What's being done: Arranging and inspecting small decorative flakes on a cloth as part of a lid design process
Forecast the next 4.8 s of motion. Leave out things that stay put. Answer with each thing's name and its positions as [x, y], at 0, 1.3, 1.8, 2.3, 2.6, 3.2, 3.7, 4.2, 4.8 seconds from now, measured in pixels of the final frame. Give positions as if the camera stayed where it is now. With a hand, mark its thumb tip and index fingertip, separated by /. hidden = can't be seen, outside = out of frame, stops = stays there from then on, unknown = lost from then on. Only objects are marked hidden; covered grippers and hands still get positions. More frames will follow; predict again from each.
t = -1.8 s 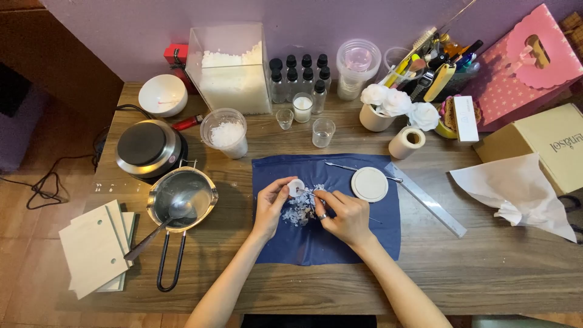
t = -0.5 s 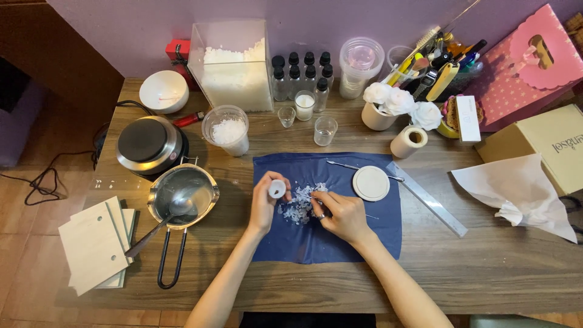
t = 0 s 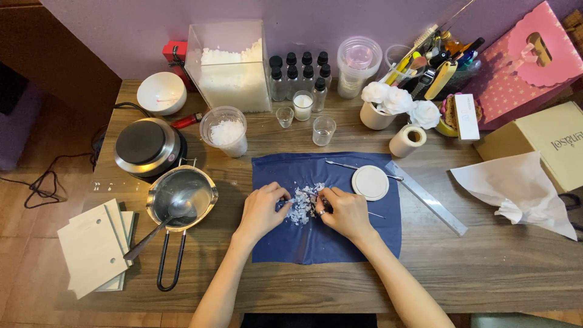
left hand: [288, 205]/[288, 201] [304, 200]/[302, 193] [302, 197]/[302, 195] [301, 196]/[302, 195] [300, 194]/[303, 194] [295, 193]/[303, 193] [296, 192]/[302, 195] stops
right hand: [317, 199]/[321, 199] [312, 201]/[302, 190] stops

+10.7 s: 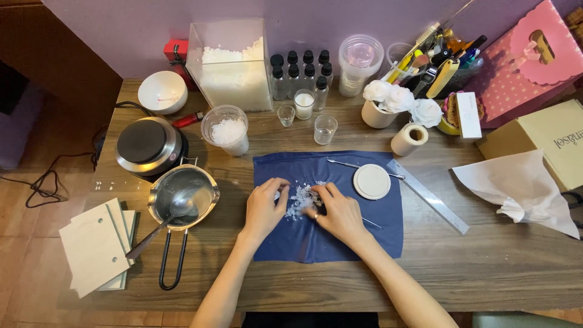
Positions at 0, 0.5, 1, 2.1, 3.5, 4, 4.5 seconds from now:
small round white wax piece: [277, 195] hidden hidden [292, 192] [295, 209] [294, 209] [300, 208]
thin metal needle tool: [368, 221] [373, 217] [373, 214] [369, 213] [369, 212] [366, 214] [371, 206]
left hand: [286, 189]/[290, 188] [300, 202]/[302, 196] [301, 198]/[303, 198] [297, 196]/[299, 187] [311, 213]/[301, 214] [304, 214]/[300, 212] [311, 211]/[309, 208]
right hand: [306, 213]/[312, 190] [320, 195]/[316, 189] [316, 200]/[319, 192] [313, 199]/[310, 198] [318, 203]/[313, 204] [315, 217]/[311, 212] [315, 208]/[315, 209]

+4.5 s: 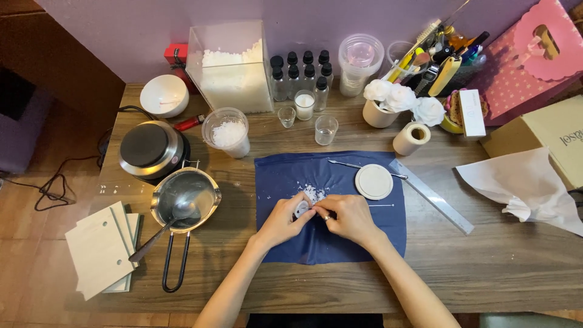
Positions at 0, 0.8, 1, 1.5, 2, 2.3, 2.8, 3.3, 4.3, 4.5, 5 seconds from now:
small round white wax piece: [302, 209] [297, 207] [296, 208] [302, 204] [307, 197] [306, 201] [304, 199] [297, 201] [297, 209] stops
thin metal needle tool: [373, 206] [375, 209] [375, 207] [377, 205] [375, 212] [374, 215] [372, 221] [369, 217] [368, 215] [367, 218] [369, 208]
left hand: [313, 211]/[310, 209] [310, 203]/[310, 216] [310, 205]/[308, 220] [312, 211]/[304, 198] [309, 206]/[314, 187] [311, 205]/[315, 198] [310, 202]/[308, 201] [307, 199]/[304, 208] [306, 212]/[301, 209] [307, 211]/[302, 208] [313, 211]/[304, 206]
right hand: [317, 209]/[317, 210] [328, 207]/[314, 202] [333, 210]/[314, 199] [319, 201]/[318, 201] [318, 206]/[318, 213] [316, 207]/[321, 219] [323, 206]/[326, 214] [325, 204]/[317, 203] [314, 210]/[317, 213] stops

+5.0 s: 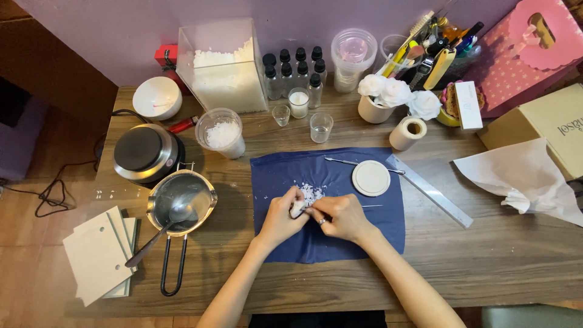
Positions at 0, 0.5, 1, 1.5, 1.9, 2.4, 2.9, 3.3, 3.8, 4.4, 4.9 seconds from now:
small round white wax piece: [297, 209] [298, 194] [294, 196] [297, 203] [298, 201] [299, 199] [297, 198] [298, 197] [298, 193] [305, 193] [300, 193]
thin metal needle tool: [365, 206] [370, 208] [373, 204] [367, 213] [366, 215] [361, 222] [371, 206] [371, 213] [364, 219] [377, 207] [374, 211]
left hand: [309, 210]/[300, 205] [291, 190]/[304, 190] [288, 185]/[303, 198] [292, 191]/[305, 202] [291, 192]/[306, 198] [290, 193]/[305, 194] [286, 189]/[306, 197] [290, 190]/[307, 193] [289, 192]/[305, 185] [296, 192]/[308, 186] [294, 194]/[303, 183]
right hand: [311, 209]/[318, 215] [313, 202]/[317, 207] [315, 199]/[321, 202] [311, 202]/[315, 206] [313, 204]/[316, 209] [307, 208]/[312, 214] [314, 198]/[318, 202] [314, 200]/[319, 204] [308, 205]/[312, 211] [321, 192]/[325, 196] [319, 196]/[322, 201]

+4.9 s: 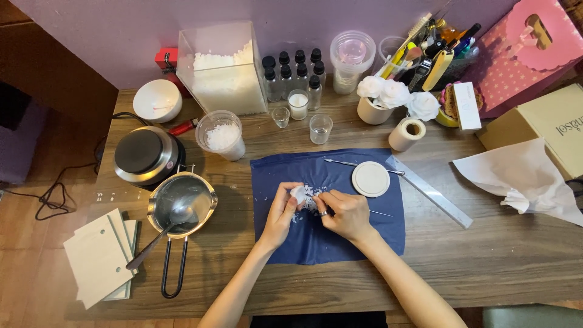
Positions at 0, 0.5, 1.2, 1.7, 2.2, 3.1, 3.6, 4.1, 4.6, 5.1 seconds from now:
left hand: [293, 195]/[302, 185] [294, 195]/[306, 187] [293, 199]/[303, 189] [293, 192]/[302, 184] [311, 204]/[306, 190] [313, 211]/[304, 197] [302, 207]/[304, 195] [298, 203]/[306, 194] [294, 195]/[307, 194] [291, 196]/[303, 196]
right hand: [318, 197]/[322, 203] [313, 201]/[319, 207] [312, 203]/[318, 211] [317, 195]/[314, 195] [319, 203]/[307, 188] [317, 203]/[306, 195] [318, 203]/[309, 196] [318, 204]/[309, 199] [315, 206]/[307, 201] [312, 209]/[305, 204]

